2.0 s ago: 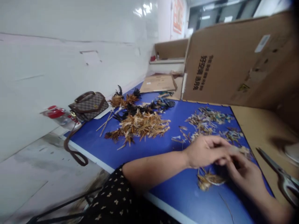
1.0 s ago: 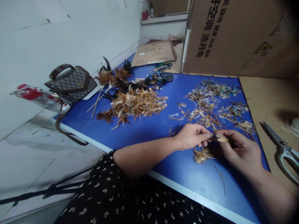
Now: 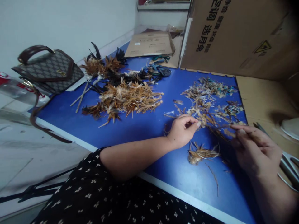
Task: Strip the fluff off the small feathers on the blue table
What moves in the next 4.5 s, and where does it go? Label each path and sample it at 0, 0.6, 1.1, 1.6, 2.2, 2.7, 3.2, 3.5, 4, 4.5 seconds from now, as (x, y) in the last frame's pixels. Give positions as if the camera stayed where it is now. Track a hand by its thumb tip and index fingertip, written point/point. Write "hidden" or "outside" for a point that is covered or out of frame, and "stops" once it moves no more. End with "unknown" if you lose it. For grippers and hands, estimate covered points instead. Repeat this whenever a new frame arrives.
small bunch of brown feathers: (230, 132) (225, 146) (221, 140) (223, 133) (218, 144) (216, 142) (211, 138) (213, 138) (218, 134) (212, 134)
left hand: (202, 123)/(197, 125) (219, 148)/(212, 145) (217, 140)/(209, 140) (217, 142)/(206, 141) (211, 146)/(208, 145) (218, 142)/(209, 139) (215, 136)/(206, 137) (214, 132)/(204, 133) (217, 137)/(211, 140) (215, 133)/(209, 136)
right hand: (236, 132)/(233, 127) (237, 142)/(229, 140) (233, 138)/(227, 135) (236, 127)/(236, 125) (219, 141)/(219, 138) (215, 140)/(215, 137) (213, 142)/(211, 132) unknown

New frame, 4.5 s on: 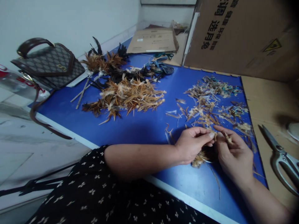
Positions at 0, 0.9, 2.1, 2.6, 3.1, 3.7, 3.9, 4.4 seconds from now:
small bunch of brown feathers: (216, 135) (211, 133) (206, 129) (215, 137) (212, 136) (212, 140) stops
left hand: (220, 135)/(213, 137) (213, 129)/(208, 131) (213, 127)/(206, 129) (221, 137)/(212, 136) (215, 134)/(210, 135) (216, 135)/(210, 136) (216, 136)/(210, 137) (223, 139)/(214, 144)
right hand: (216, 134)/(214, 128) (217, 133)/(215, 126) (232, 131)/(234, 124) (216, 142)/(216, 138) (219, 139)/(218, 137) stops

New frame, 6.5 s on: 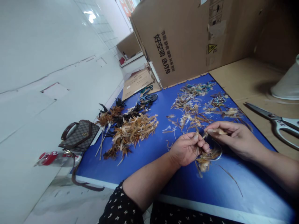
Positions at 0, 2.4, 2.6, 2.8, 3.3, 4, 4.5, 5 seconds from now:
small bunch of brown feathers: (202, 135) (187, 127) (193, 133) (200, 135) (203, 137) (205, 130) (203, 128) (200, 133)
left hand: (201, 137)/(200, 141) (180, 120)/(181, 124) (193, 127)/(193, 131) (201, 134)/(201, 140) (203, 137)/(202, 143) (204, 136)/(203, 139) (199, 133)/(201, 133) (200, 134)/(201, 133)
right hand: (209, 132)/(208, 130) (209, 126)/(211, 129) (208, 129)/(204, 123) (205, 139)/(197, 129) (204, 140)/(197, 136) (206, 134)/(205, 129) (204, 132)/(206, 130) (202, 138)/(203, 139)

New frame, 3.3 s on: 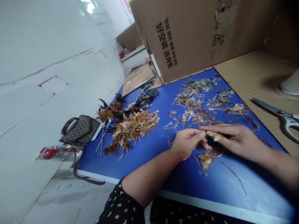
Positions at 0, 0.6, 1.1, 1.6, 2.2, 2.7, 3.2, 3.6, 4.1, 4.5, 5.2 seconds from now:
small bunch of brown feathers: (207, 134) (209, 127) (207, 124) (204, 129) (205, 132) (201, 129) (203, 130) (204, 130) (204, 130) (204, 130) (198, 125)
left hand: (208, 133)/(205, 140) (209, 132)/(207, 136) (203, 129)/(205, 129) (205, 131)/(205, 129) (204, 131)/(206, 133) (199, 126)/(200, 128) (201, 129)/(204, 132) (203, 130)/(204, 133) (205, 132)/(205, 134) (206, 133)/(208, 134) (200, 128)/(202, 131)
right hand: (209, 137)/(201, 133) (211, 130)/(209, 125) (209, 128)/(210, 127) (207, 134)/(206, 136) (208, 129)/(208, 132) (208, 130)/(208, 133) unknown

